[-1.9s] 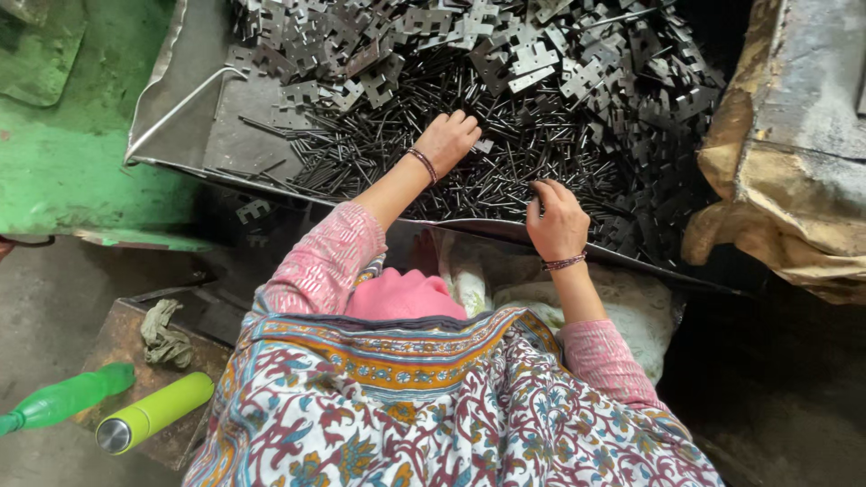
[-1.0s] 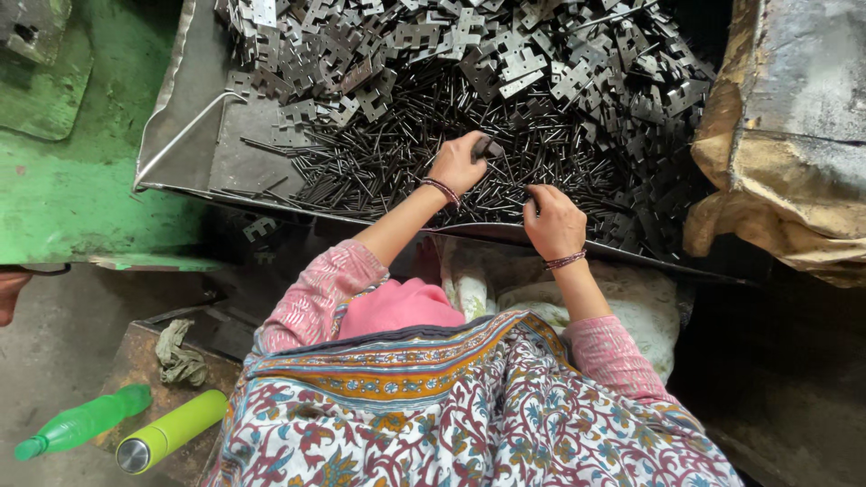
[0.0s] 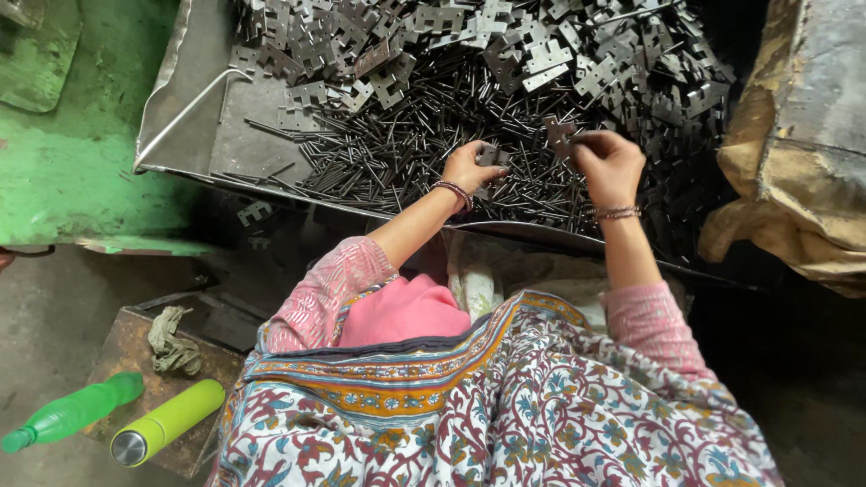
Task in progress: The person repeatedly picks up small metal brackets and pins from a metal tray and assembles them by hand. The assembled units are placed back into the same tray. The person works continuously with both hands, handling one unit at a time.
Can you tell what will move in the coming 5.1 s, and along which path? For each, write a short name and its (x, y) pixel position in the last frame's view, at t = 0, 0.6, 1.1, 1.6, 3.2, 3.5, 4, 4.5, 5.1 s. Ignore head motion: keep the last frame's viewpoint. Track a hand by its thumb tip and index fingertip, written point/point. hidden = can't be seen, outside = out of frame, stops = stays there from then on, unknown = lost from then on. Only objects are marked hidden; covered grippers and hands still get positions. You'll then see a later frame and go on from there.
notched metal hinge leaf: (560, 137) (505, 172) (504, 170) (512, 165) hidden hidden hidden hidden hidden
notched metal hinge leaf: hidden hidden hidden hidden hidden (372, 93) (457, 121) (512, 165) (521, 138)
left hand: (503, 171)/(498, 157) (492, 139)/(504, 147) (497, 148)/(504, 141) (505, 154)/(514, 135) (396, 90)/(363, 82) (372, 109)/(356, 98) (438, 129)/(447, 115) (497, 163)/(501, 158) (522, 152)/(524, 139)
right hand: (575, 146)/(574, 138) (515, 178)/(510, 168) (518, 182)/(516, 159) (506, 182)/(517, 150) (773, 124)/(770, 103) (568, 196)/(567, 182) stops

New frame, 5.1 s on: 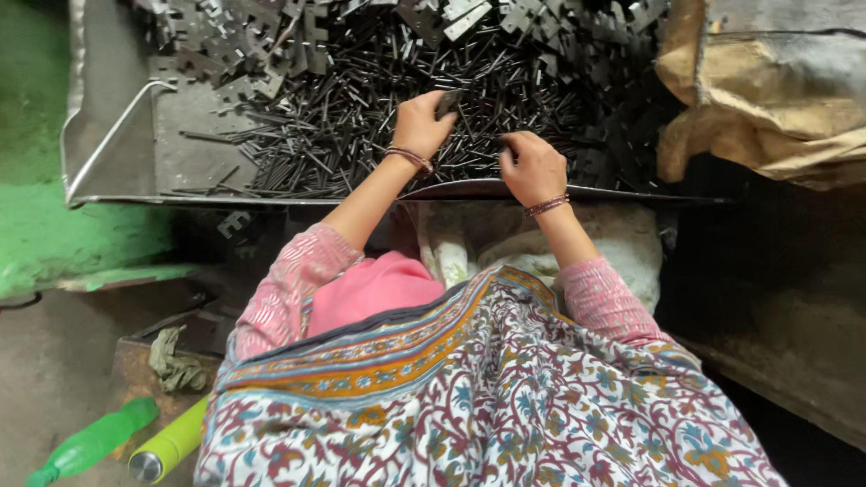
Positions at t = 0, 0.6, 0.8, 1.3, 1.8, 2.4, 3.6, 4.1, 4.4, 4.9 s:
notched metal hinge leaf: (448, 103) (438, 129) (438, 129) (428, 123) (430, 122) (431, 126) (438, 113) hidden hidden hidden
notched metal hinge leaf: hidden hidden hidden (544, 72) (489, 112) (489, 111) (450, 124) hidden hidden hidden
left hand: (452, 118)/(451, 103) (447, 135)/(444, 125) (445, 139)/(442, 128) (442, 132)/(437, 120) (443, 131)/(438, 119) (441, 129)/(438, 116) (442, 112)/(453, 106) (325, 68)/(326, 54) (276, 46)/(260, 21) (356, 65)/(354, 59)
right hand: (507, 153)/(504, 142) (589, 93)/(591, 79) (567, 71)/(574, 48) (543, 94)/(548, 74) (511, 115)/(495, 95) (506, 115)/(499, 105) (437, 138)/(441, 104) outside (724, 18)/outside (498, 135)/(491, 120)

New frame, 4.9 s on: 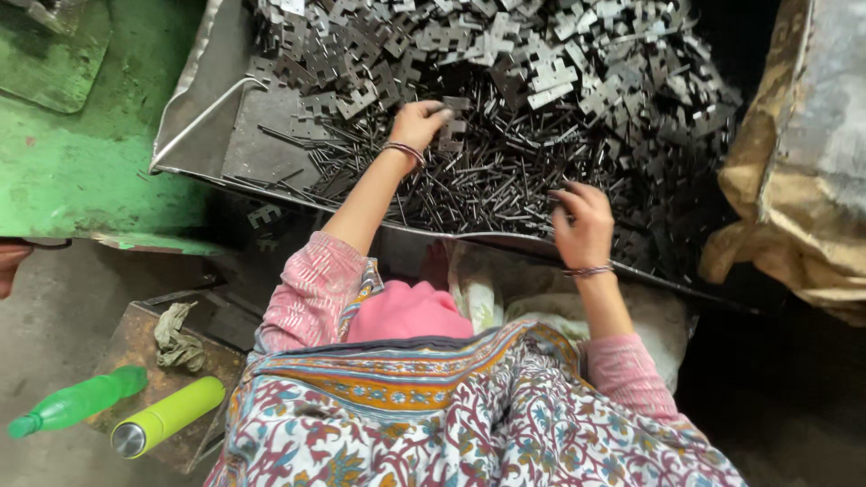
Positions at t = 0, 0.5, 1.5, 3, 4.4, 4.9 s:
notched metal hinge leaf: (455, 115) (501, 136) hidden (500, 175) (502, 180) (508, 169)
notched metal hinge leaf: hidden hidden (575, 209) (506, 198) (577, 209) (573, 212)
left hand: (448, 117)/(446, 111) (486, 155)/(499, 148) (518, 192)/(521, 187) (502, 183)/(504, 170) (508, 175)/(511, 172) (516, 188)/(516, 159)
right hand: (569, 206)/(566, 192) (552, 219)/(550, 207) (581, 211)/(584, 194) (517, 195)/(524, 193) (578, 220)/(582, 200) (577, 219)/(576, 198)

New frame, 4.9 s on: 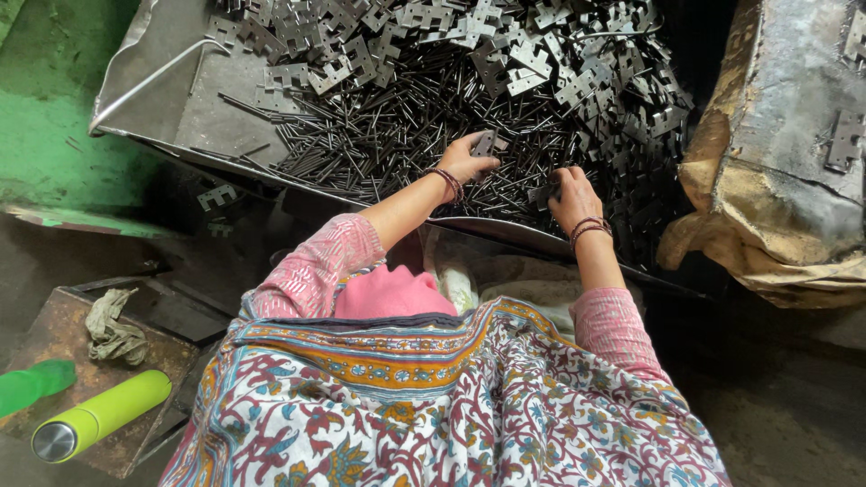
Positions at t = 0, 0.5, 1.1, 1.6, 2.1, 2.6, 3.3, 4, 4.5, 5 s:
notched metal hinge leaf: (487, 145) (491, 150) (483, 149) (484, 150) (485, 151) (489, 145) (489, 150) (567, 155) hidden hidden
notched metal hinge leaf: hidden hidden (531, 171) (535, 169) (534, 161) (518, 164) (496, 169) (566, 169) hidden hidden
notched metal hinge leaf: hidden hidden hidden hidden hidden hidden hidden hidden (301, 28) (348, 75)
left hand: (495, 164)/(495, 136) (494, 164)/(494, 144) (495, 163)/(490, 149) (491, 161)/(492, 150) (491, 161)/(492, 151) (482, 142)/(492, 154) (489, 154)/(494, 145) (472, 136)/(482, 134) (319, 68)/(318, 54) (329, 88)/(326, 82)
right hand: (553, 198)/(553, 177) (556, 198)/(556, 182) (531, 182)/(533, 158) (531, 176)/(537, 162) (544, 159)/(543, 149) (486, 188)/(478, 183) (494, 175)/(507, 150) (569, 161)/(573, 138) unknown

